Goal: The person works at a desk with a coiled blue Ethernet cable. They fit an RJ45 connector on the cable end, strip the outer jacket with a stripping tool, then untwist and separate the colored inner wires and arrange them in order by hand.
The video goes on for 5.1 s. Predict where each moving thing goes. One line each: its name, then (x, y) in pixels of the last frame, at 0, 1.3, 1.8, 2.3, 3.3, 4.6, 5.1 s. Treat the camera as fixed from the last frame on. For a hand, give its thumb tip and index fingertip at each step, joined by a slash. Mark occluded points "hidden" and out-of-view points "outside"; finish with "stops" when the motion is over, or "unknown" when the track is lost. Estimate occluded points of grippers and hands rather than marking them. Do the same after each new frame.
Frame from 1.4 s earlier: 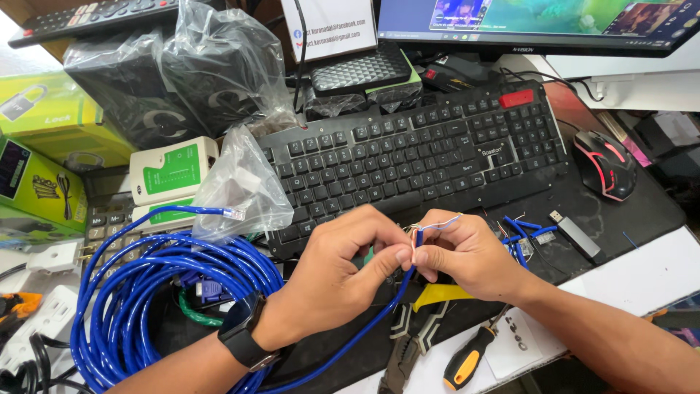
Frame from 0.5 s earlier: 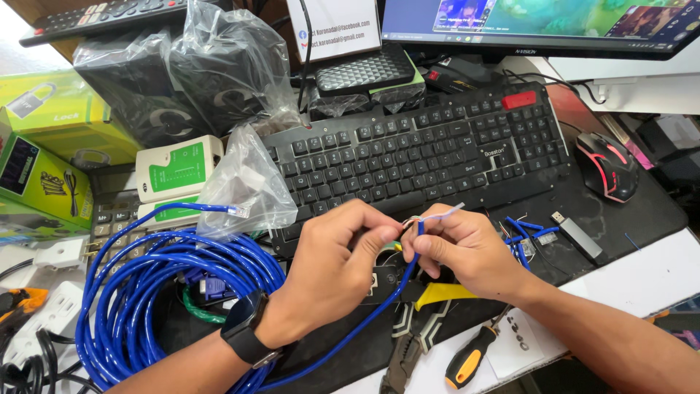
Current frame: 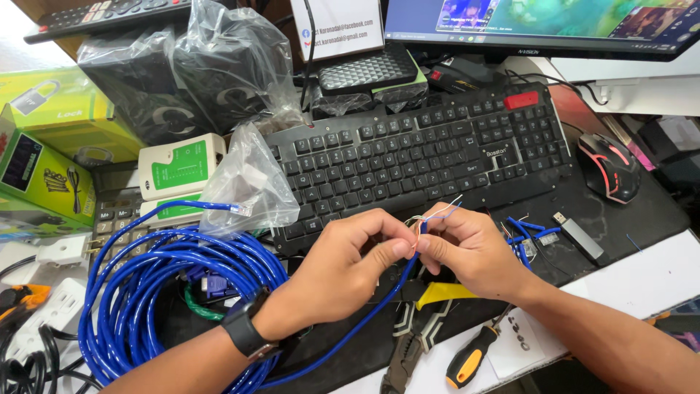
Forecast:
blue Ethernet cable: (410, 266) (410, 277) (411, 279) (412, 276) (409, 283) (412, 278) (411, 274)
left hand: (407, 245)/(410, 245) (400, 250)/(410, 240) (399, 241)/(403, 235) (392, 244)/(392, 231) (401, 249)/(400, 241) (408, 264)/(404, 255) (405, 264)/(392, 257)
right hand: (419, 242)/(415, 241) (414, 257)/(409, 260) (418, 260)/(412, 263) (415, 257)/(414, 263) (412, 265)/(405, 268) (418, 256)/(416, 257) (418, 253)/(419, 254)

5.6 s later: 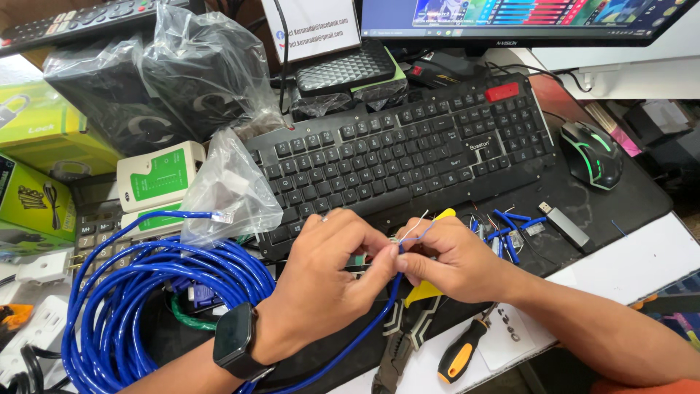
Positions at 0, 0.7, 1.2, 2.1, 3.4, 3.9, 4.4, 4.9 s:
blue Ethernet cable: (397, 280) (385, 289) (391, 273) (394, 281) (395, 290) (396, 286) (395, 284) (396, 276)
left hand: (390, 256)/(380, 258) (396, 261)/(385, 275) (383, 235)/(387, 224) (393, 253)/(396, 243) (400, 274)/(397, 260) (392, 256)/(385, 251) (376, 230)/(372, 244) (391, 250)/(385, 258)
right hand: (399, 263)/(398, 263) (410, 253)/(402, 251) (412, 247)/(404, 254) (411, 256)/(403, 259) (401, 261)/(396, 262) (398, 269)/(394, 267) (397, 265)/(394, 267) (396, 257)/(400, 260)

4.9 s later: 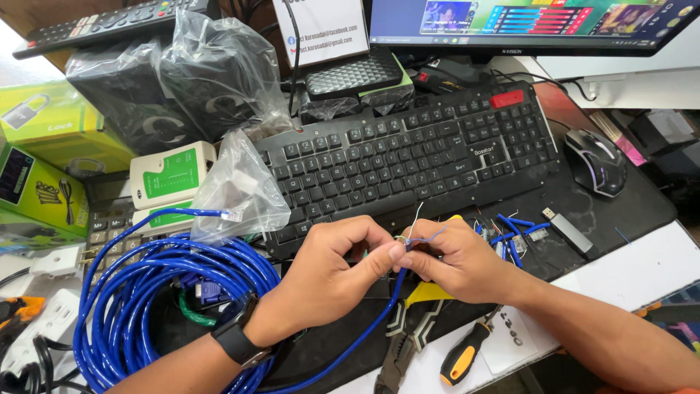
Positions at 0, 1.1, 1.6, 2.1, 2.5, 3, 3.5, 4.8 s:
blue Ethernet cable: (401, 277) (394, 300) (397, 287) (389, 307) (398, 284) (398, 287) (402, 279) (397, 290)
left hand: (396, 251)/(391, 258) (405, 276)/(415, 254) (381, 234)/(384, 237) (380, 266)/(400, 259) (379, 276)/(395, 250) (381, 278)/(397, 256) (388, 289)/(384, 295) (403, 279)/(387, 265)
right hand: (401, 258)/(405, 262) (404, 260)/(401, 260) (401, 269)/(394, 262) (405, 261)/(398, 256) (403, 264)/(399, 260) (402, 268)/(399, 268) (417, 267)/(409, 261) (395, 274)/(392, 269)

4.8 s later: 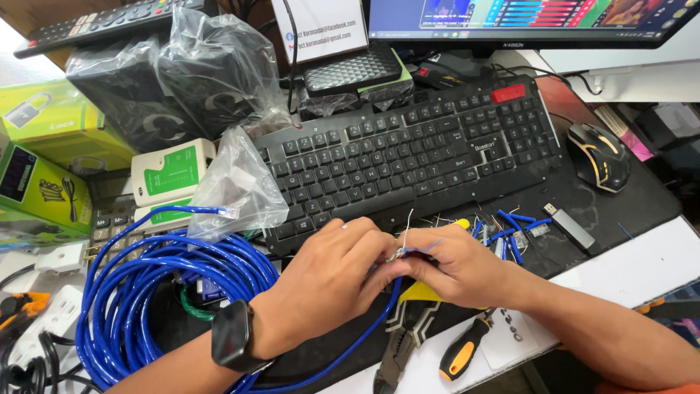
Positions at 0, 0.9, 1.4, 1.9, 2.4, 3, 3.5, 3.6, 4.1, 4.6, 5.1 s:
blue Ethernet cable: (398, 283) (397, 268) (398, 271) (407, 254) (411, 259) (397, 274) (396, 276) (386, 286) (378, 298) (410, 267) (379, 295)
left hand: (404, 272)/(388, 258) (392, 295)/(399, 286) (411, 291)/(373, 297) (402, 268)/(385, 261) (405, 288)/(403, 268) (398, 302)/(410, 292) (396, 270)/(394, 264) (393, 265)/(392, 257) (403, 288)/(412, 269) (388, 303)/(418, 297) (402, 269)/(397, 263)
right hand: (397, 268)/(394, 263) (402, 280)/(393, 269) (396, 285)/(394, 273) (410, 252)/(406, 242) (411, 254)/(403, 246) (409, 266)/(401, 252) (405, 269)/(399, 257) (406, 271)/(395, 260) (408, 264)/(397, 259) (411, 269)/(397, 264) (404, 268)/(401, 263)

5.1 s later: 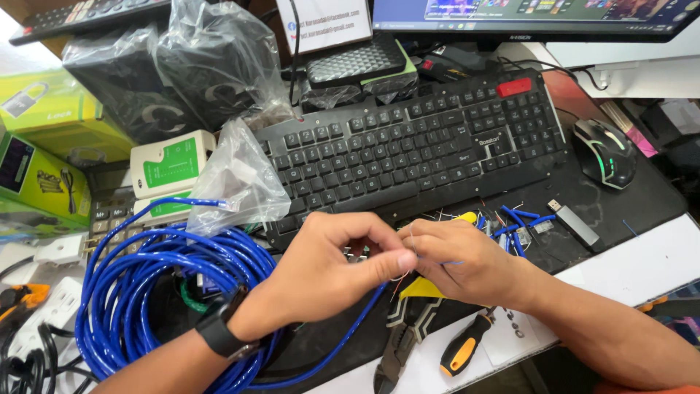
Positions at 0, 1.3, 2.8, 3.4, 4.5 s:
blue Ethernet cable: (383, 287) (385, 283) (363, 279) (409, 209) (434, 191)
left hand: (406, 261)/(402, 256) (379, 269)/(408, 264) (387, 236)/(391, 256) (403, 245)/(396, 225) (446, 213)/(446, 168)
right hand: (408, 261)/(405, 256) (410, 264)/(402, 260) (411, 241)/(401, 233) (421, 189)/(423, 195) (462, 156)/(469, 156)

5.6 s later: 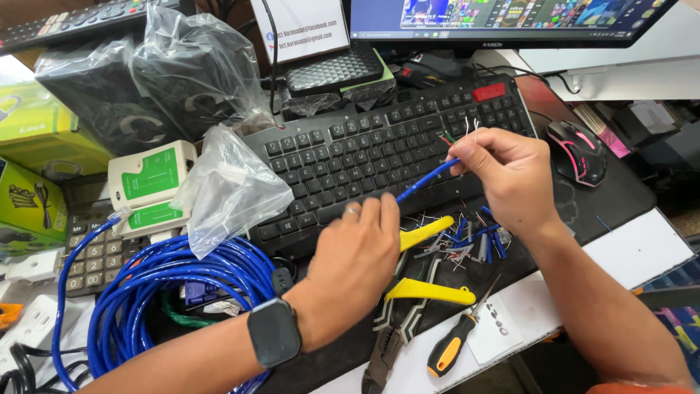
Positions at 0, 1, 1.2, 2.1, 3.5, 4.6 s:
blue Ethernet cable: (417, 186) (410, 198) (411, 191) (405, 201) (415, 205) (412, 206)
left hand: (380, 237)/(384, 197) (400, 230)/(407, 207) (391, 224)/(393, 194) (399, 184)/(407, 178) (407, 199)/(412, 190) (406, 200)/(410, 200)
right hand: (460, 147)/(453, 154) (421, 198)/(435, 196) (432, 190)/(445, 185) (405, 209)/(417, 204) (406, 211)/(412, 200) (434, 201)/(427, 192)

